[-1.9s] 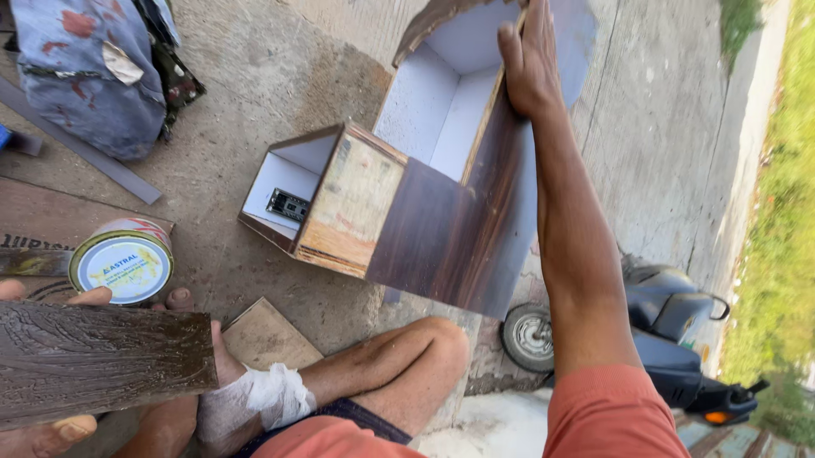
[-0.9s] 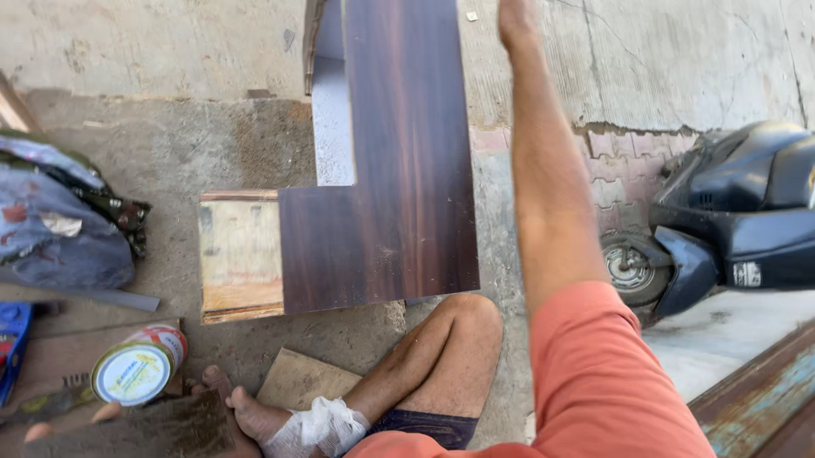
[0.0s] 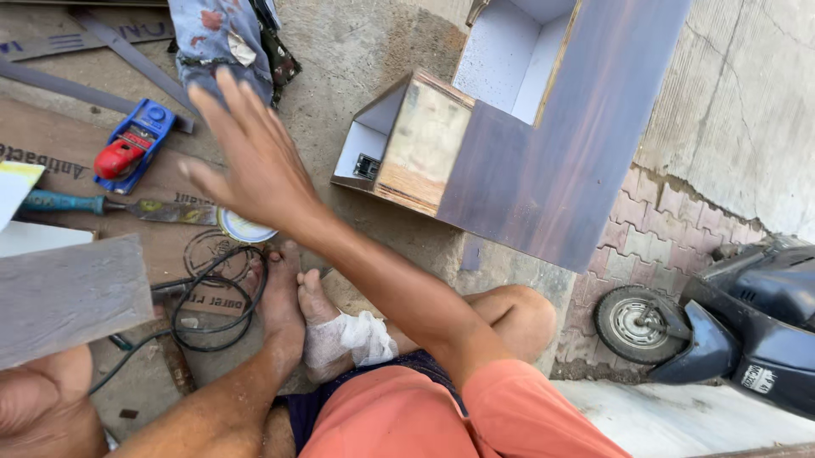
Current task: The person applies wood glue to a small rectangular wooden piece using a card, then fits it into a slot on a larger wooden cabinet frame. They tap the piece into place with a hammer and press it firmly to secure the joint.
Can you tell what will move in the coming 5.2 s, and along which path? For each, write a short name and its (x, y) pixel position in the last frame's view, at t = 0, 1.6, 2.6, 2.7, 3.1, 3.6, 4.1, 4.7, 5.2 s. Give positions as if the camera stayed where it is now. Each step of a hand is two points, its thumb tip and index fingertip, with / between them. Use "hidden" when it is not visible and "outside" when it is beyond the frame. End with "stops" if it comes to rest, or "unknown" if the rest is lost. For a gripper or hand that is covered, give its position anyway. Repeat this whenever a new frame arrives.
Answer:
small dark wood-grain laminate piece: (66, 300) (139, 285) (273, 288) (273, 286) (294, 278) (288, 261) (255, 284) (248, 293) (88, 340)
blue and green patterned cloth rag: (232, 48) hidden (450, 320) (441, 318) (412, 299) stops
left hand: (55, 371)/outside (121, 353)/(74, 263) (257, 367)/(211, 229) (261, 360)/(216, 229) (280, 349)/(249, 214) (272, 320)/(233, 193) (245, 351)/(214, 230) (232, 363)/(199, 248) (288, 257)/(287, 267)

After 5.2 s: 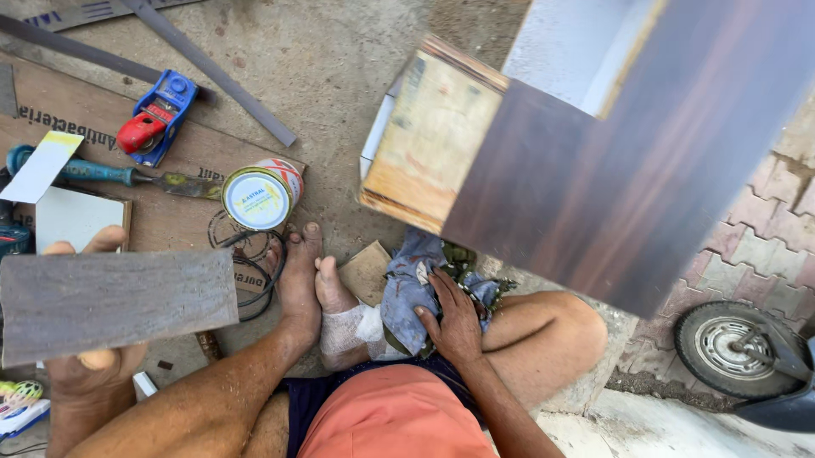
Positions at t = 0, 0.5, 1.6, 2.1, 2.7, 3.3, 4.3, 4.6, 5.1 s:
small dark wood-grain laminate piece: (117, 302) (107, 323) (227, 294) (242, 303) (249, 317) (258, 322) (342, 253) (356, 247) (365, 252)
left hand: (311, 237)/(316, 245) (311, 237)/(315, 247) (208, 375)/(158, 239) (216, 374)/(179, 225) (229, 387)/(210, 233) (241, 383)/(226, 228) (277, 328)/(202, 217) (303, 342)/(220, 237) (296, 305)/(225, 233)
right hand: (419, 309)/(433, 275) (419, 315)/(434, 281) (416, 318)/(415, 300) (349, 359)/(392, 306) (322, 366)/(377, 280) (328, 361)/(372, 297) (397, 339)/(327, 297) (404, 332)/(336, 297) (415, 336)/(356, 293)

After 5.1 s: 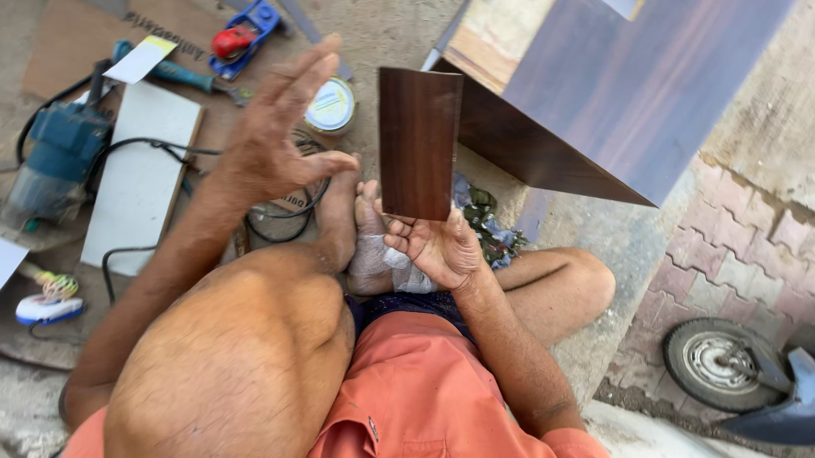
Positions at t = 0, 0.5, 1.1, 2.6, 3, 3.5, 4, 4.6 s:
small dark wood-grain laminate piece: (419, 144) (434, 166) (413, 194) (442, 71) (462, 82) (449, 56) (456, 33) (470, 26)
left hand: (361, 174)/(339, 61) (361, 135)/(405, 114) (363, 170)/(423, 160) (392, 151)/(402, 37) (403, 158)/(422, 51) (380, 132)/(385, 50) (396, 105)/(400, 57) (416, 93)/(419, 44)
right hand: (457, 217)/(402, 192) (471, 221)/(429, 197) (472, 231)/(421, 206) (506, 166)/(534, 131) (512, 108)/(547, 71) (513, 51)/(545, 13) outside outside

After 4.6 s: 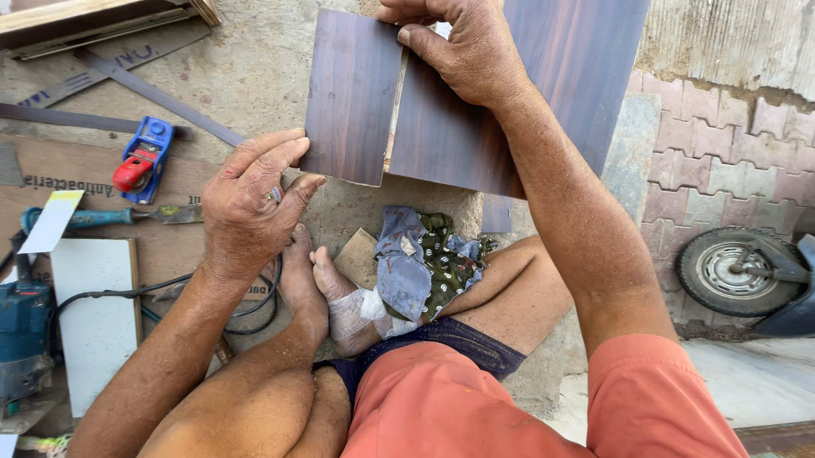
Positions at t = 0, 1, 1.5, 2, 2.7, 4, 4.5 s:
left hand: (321, 182)/(303, 142) (349, 197)/(338, 149) (363, 196)/(348, 152) (362, 194)/(351, 152) (360, 192)/(349, 152) (359, 195)/(347, 153) (360, 192)/(352, 161)
right hand: (402, 34)/(390, 11) (411, 36)/(422, 23) (412, 36)/(421, 25) (411, 31)/(424, 27) (400, 57)/(411, 34) (400, 44)/(415, 43) (404, 25)/(411, 21)

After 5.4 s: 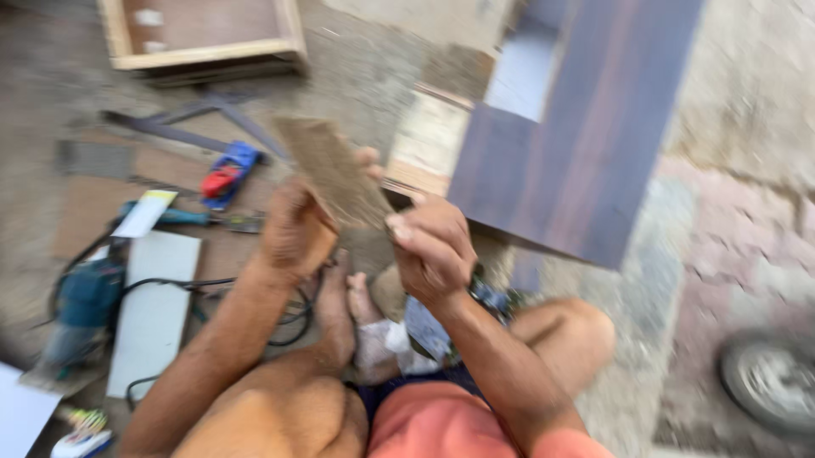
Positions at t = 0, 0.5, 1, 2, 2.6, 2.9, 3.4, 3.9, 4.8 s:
small dark wood-grain laminate piece: (332, 173) (352, 135) (372, 125) (417, 137) (418, 143) stops
left hand: (305, 180)/(344, 151) (306, 223)/(365, 138) (380, 230)/(353, 140) (423, 218)/(406, 169) (429, 225)/(411, 175) (432, 227)/(412, 176) (431, 229)/(410, 178) (420, 230)/(414, 180) (399, 227)/(428, 178)
right hand: (396, 226)/(409, 227) (383, 215)/(389, 221) (513, 143)/(521, 110) (456, 103)/(457, 81) (441, 143)/(448, 84) (443, 142)/(459, 96) (443, 141)/(461, 98) (458, 112)/(466, 101) (459, 112)/(467, 105)

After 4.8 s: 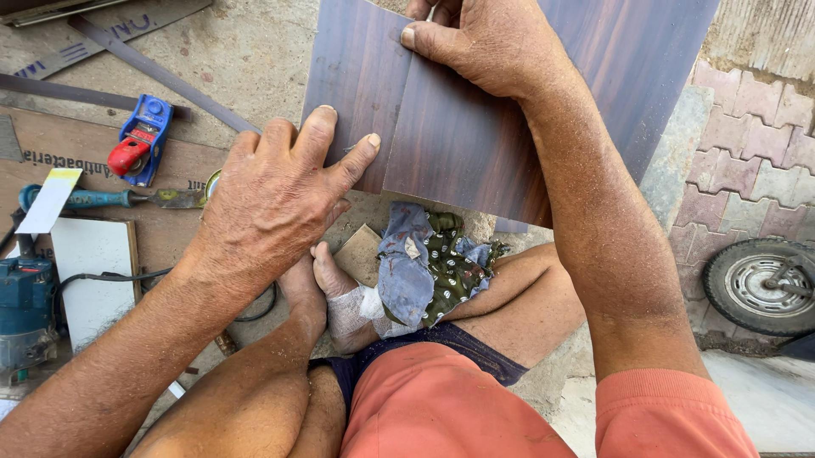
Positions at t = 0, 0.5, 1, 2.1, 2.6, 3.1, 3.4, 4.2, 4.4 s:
small dark wood-grain laminate piece: (355, 93) (358, 89) (361, 90) (392, 96) (361, 87) (368, 90) (365, 93) (367, 91) (377, 77)
left hand: (342, 203)/(368, 140) (325, 207)/(370, 143) (332, 202)/(371, 141) (402, 147)/(391, 97) (351, 101)/outside (382, 98)/outside (390, 94)/(338, 15) (416, 45)/(357, 27) (427, 31)/outside

